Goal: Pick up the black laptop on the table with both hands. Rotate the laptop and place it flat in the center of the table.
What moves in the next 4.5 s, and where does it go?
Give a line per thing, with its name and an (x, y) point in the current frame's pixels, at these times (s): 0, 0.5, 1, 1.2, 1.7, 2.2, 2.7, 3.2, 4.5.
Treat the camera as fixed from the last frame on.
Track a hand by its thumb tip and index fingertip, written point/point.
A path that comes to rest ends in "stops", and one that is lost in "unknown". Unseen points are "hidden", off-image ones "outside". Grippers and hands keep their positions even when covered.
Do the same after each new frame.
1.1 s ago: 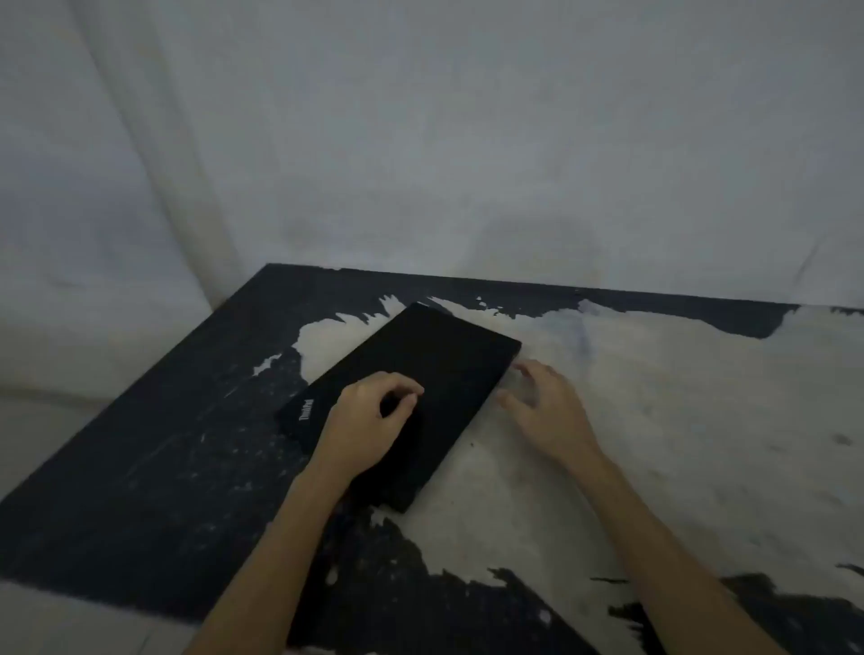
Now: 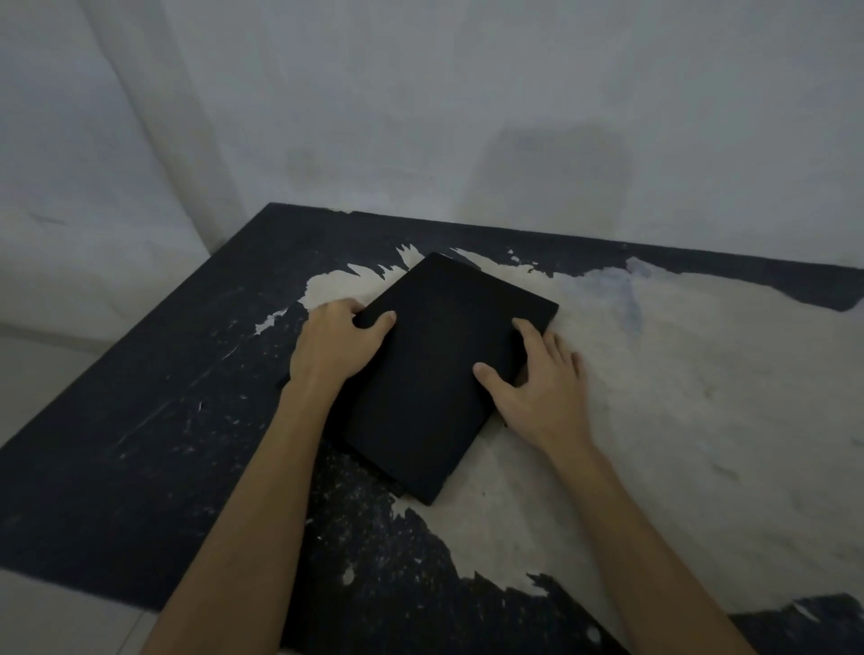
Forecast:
black ThinkPad laptop: (429, 365) (434, 373) (487, 342) (521, 347) (555, 348) (527, 292) (550, 262) (581, 309) (590, 284)
left hand: (391, 309)/(364, 324) (381, 301)/(366, 333) (399, 298)/(429, 320) (440, 311)/(459, 326) (501, 277)/(504, 290) (442, 248)/(434, 249) (466, 248)/(448, 245) (482, 258)/(482, 278) (532, 324)/(490, 248)
right hand: (480, 360)/(516, 317) (480, 355)/(515, 310) (550, 299)/(575, 271) (586, 297)/(572, 283) (615, 293)/(610, 275) (653, 263)/(612, 273) (640, 271)/(624, 272) (679, 286)/(660, 297) (638, 347)/(667, 309)

